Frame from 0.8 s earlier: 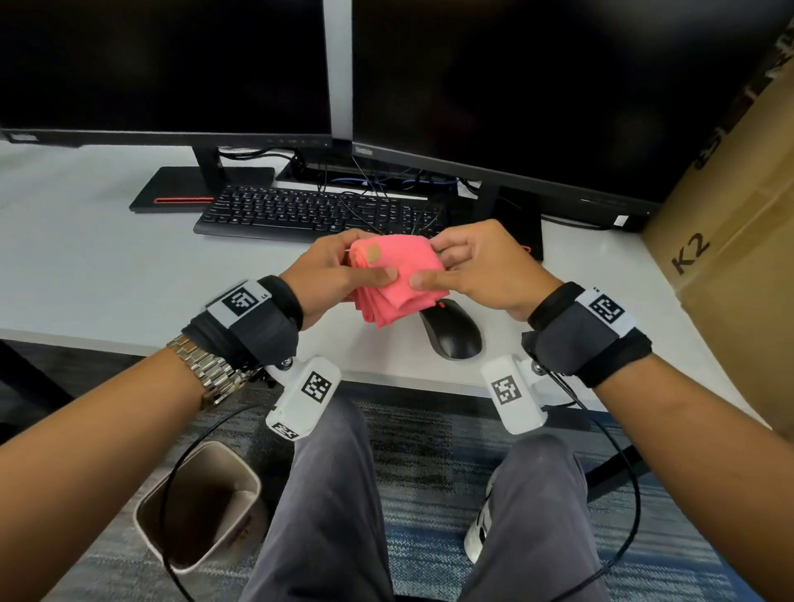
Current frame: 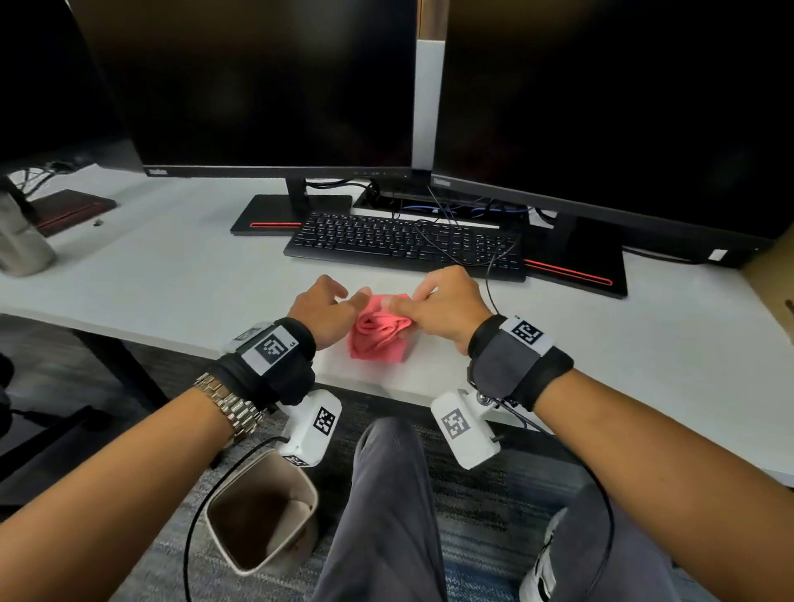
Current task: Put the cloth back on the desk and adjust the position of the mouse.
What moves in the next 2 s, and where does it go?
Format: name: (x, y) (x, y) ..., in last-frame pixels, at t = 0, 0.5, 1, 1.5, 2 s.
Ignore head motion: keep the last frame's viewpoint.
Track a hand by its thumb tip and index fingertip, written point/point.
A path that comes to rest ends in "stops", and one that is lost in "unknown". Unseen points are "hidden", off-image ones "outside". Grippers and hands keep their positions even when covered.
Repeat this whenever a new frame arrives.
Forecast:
left hand: (374, 286)/(350, 297) (355, 324)/(361, 323) (375, 291)/(381, 295) (476, 316)/(472, 331) (507, 329)/(512, 336)
right hand: (380, 297)/(410, 310) (386, 332)/(380, 327) (458, 296)/(468, 304) (577, 332)/(562, 334) (577, 371)/(558, 367)

